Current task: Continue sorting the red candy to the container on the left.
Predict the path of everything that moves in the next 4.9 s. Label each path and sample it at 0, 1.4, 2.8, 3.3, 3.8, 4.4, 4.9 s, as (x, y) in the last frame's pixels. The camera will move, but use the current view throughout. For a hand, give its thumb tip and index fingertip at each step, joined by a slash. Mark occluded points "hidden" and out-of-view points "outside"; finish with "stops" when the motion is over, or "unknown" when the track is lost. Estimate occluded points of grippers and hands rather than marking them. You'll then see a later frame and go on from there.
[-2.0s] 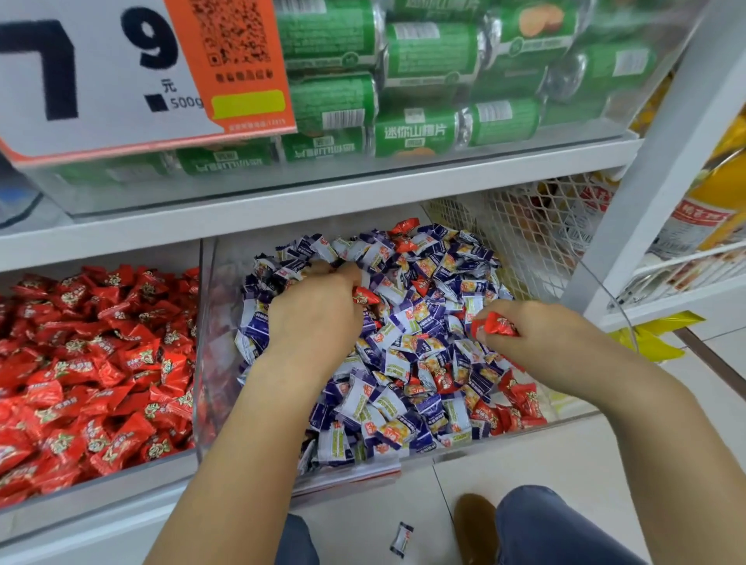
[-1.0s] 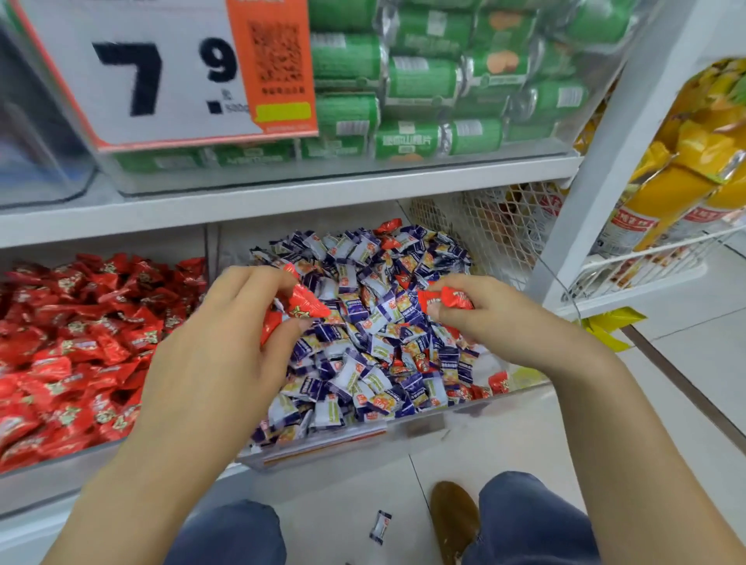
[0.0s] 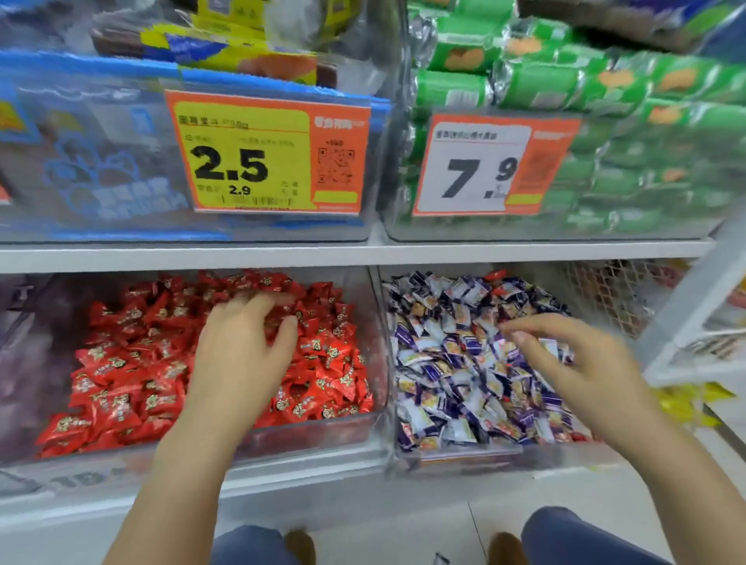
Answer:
bunch of red wrapped candies: hidden (556, 359) hidden hidden (470, 376) hidden hidden
bunch of red wrapped candies: hidden hidden hidden (568, 418) (591, 369) (557, 397) (574, 403)
left hand: (289, 318)/(291, 304) (559, 367)/(578, 371) (492, 371)/(465, 370) (490, 382)/(508, 379) (476, 379)/(490, 385) (481, 380)/(500, 374) (488, 390)/(487, 375)
right hand: (510, 337)/(494, 333) (744, 333)/(715, 327) (555, 399)/(555, 396) (564, 411)/(555, 399) (571, 367)/(577, 360) (539, 411)/(534, 391) (564, 417)/(557, 380)

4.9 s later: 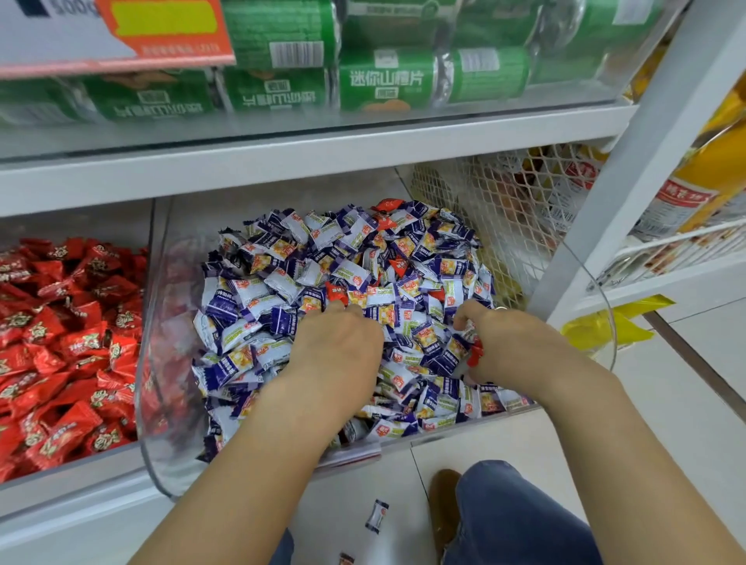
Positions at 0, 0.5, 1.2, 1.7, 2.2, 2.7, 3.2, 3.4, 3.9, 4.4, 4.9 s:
bunch of red wrapped candies: hidden hidden (309, 291) (320, 296) (330, 300) (342, 324) (319, 308) (318, 309) (311, 312) (323, 306) (113, 306)
bunch of red wrapped candies: (474, 353) (474, 327) (465, 297) (446, 337) (472, 295) (477, 273) (424, 274) (404, 275) (360, 303) (428, 293) (336, 290)
left hand: (366, 355)/(370, 334) (359, 360)/(381, 335) (333, 276)/(301, 310) (341, 285)/(362, 253) (348, 287)/(336, 284) (344, 305)/(368, 292) (327, 285)/(315, 284) (330, 290)/(319, 287) (324, 288)/(313, 285) (332, 278)/(323, 276) (151, 297)/(145, 300)
right hand: (461, 371)/(457, 327) (449, 333)/(452, 331) (453, 291)/(435, 267) (428, 354)/(403, 325) (431, 295)/(438, 292) (442, 284)/(460, 230) (398, 323)/(393, 280) (412, 266)/(406, 257) (379, 327)/(358, 280) (409, 281)/(400, 274) (308, 281)/(295, 267)

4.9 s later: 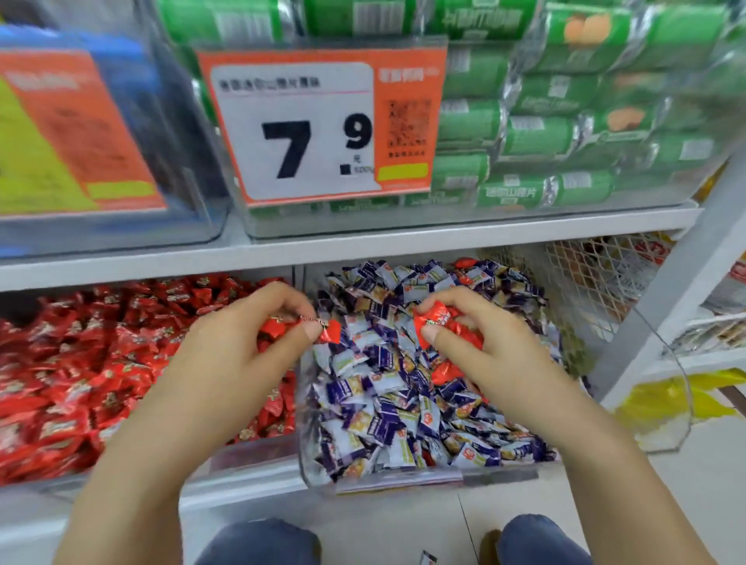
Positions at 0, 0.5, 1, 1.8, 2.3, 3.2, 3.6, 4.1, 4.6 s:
bunch of red wrapped candies: (445, 333) (152, 335) hidden hidden hidden hidden hidden hidden hidden
bunch of red wrapped candies: hidden hidden hidden hidden hidden (482, 386) (482, 386) (408, 387) (451, 431)
bunch of red wrapped candies: hidden hidden hidden hidden hidden hidden hidden (514, 401) (547, 400)
left hand: (322, 326)/(317, 328) (147, 317)/(151, 312) (255, 314)/(255, 297) (350, 331)/(292, 270) (341, 336)/(298, 287) (498, 413)/(454, 317) (448, 326)/(457, 302) (430, 389)/(427, 362) (467, 435)/(477, 413)
right hand: (423, 324)/(414, 312) (153, 361)/(148, 280) (406, 344)/(395, 332) (411, 273)/(427, 274) (494, 300)/(480, 304) (463, 330)/(446, 331) (535, 346)/(525, 344) (502, 403)/(508, 391) (551, 390)/(522, 392)

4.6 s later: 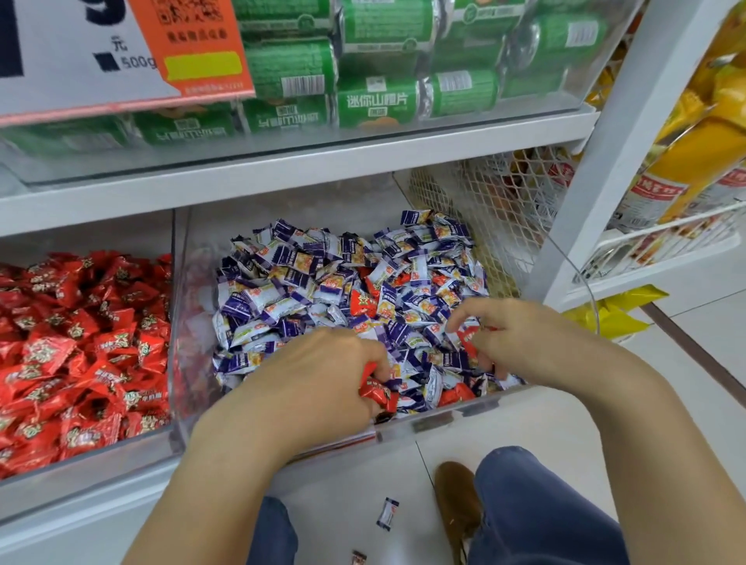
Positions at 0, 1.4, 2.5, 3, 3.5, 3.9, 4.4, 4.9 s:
bunch of red wrapped candies: (374, 387) hidden (302, 280) (314, 285) (315, 287) (310, 279) (300, 280) (270, 292)
bunch of red wrapped candies: (469, 340) (437, 265) (449, 284) (407, 270) (431, 263) (405, 268) (370, 258) (392, 282)
left hand: (387, 389)/(398, 365) (390, 322)/(391, 289) (314, 261)/(312, 265) (324, 266)/(323, 268) (324, 260)/(321, 275) (317, 247)/(318, 258) (308, 249)/(312, 258) (275, 259)/(292, 267)
right hand: (472, 330)/(444, 336) (451, 271)/(436, 264) (453, 285)/(453, 286) (399, 271)/(397, 270) (403, 281)/(407, 286) (406, 271)/(415, 259) (352, 256)/(357, 259) (387, 261)/(376, 267)

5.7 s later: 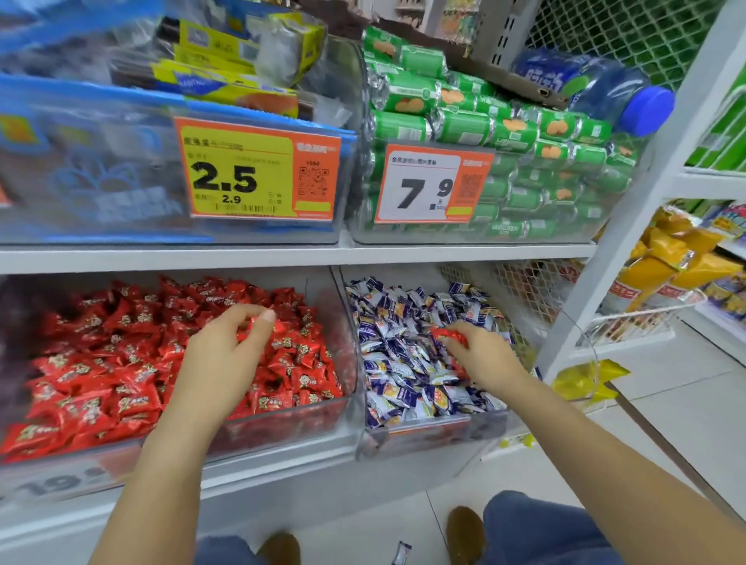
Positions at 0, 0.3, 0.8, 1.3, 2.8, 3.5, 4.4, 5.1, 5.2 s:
bunch of red wrapped candies: (451, 345) (389, 335) hidden hidden hidden hidden hidden hidden hidden
bunch of red wrapped candies: hidden hidden hidden hidden hidden (489, 406) (489, 406) (489, 406) (506, 417)
left hand: (271, 311)/(275, 313) (209, 277)/(225, 273) (241, 298)/(252, 299) (386, 315)/(346, 284) (391, 314)/(357, 272) (390, 316)/(355, 274) (391, 314)/(355, 273) (448, 318)/(453, 303) (468, 328)/(466, 321)
right hand: (442, 336)/(444, 334) (378, 329)/(365, 323) (340, 332)/(325, 319) (467, 316)/(464, 322) (415, 300)/(417, 312) (505, 281)/(471, 313) (430, 292)/(424, 299) (523, 370)/(525, 376) (515, 395)/(545, 403)

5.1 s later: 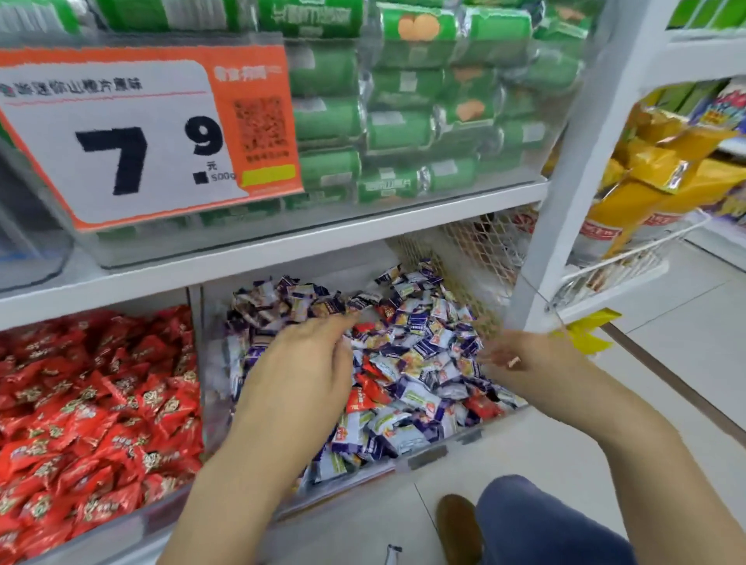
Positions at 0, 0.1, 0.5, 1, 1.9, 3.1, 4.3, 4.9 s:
bunch of red wrapped candies: (365, 390) (365, 390) (379, 386) (316, 326) (322, 330) (56, 392) hidden hidden
bunch of red wrapped candies: (483, 407) (476, 409) (482, 392) (473, 325) (408, 302) (208, 369) hidden hidden
left hand: (347, 329)/(360, 301) (382, 335)/(385, 321) (421, 390)/(392, 344) (315, 327)/(332, 313) (300, 333)/(316, 308) (22, 393)/(52, 396) (236, 393)/(193, 317) (237, 393)/(192, 320)
right hand: (476, 366)/(482, 370) (471, 399)/(509, 404) (488, 406)/(479, 412) (452, 318)/(431, 320) (392, 305)/(387, 304) (97, 406)/(82, 404) (333, 385)/(331, 349) (350, 330)/(349, 321)

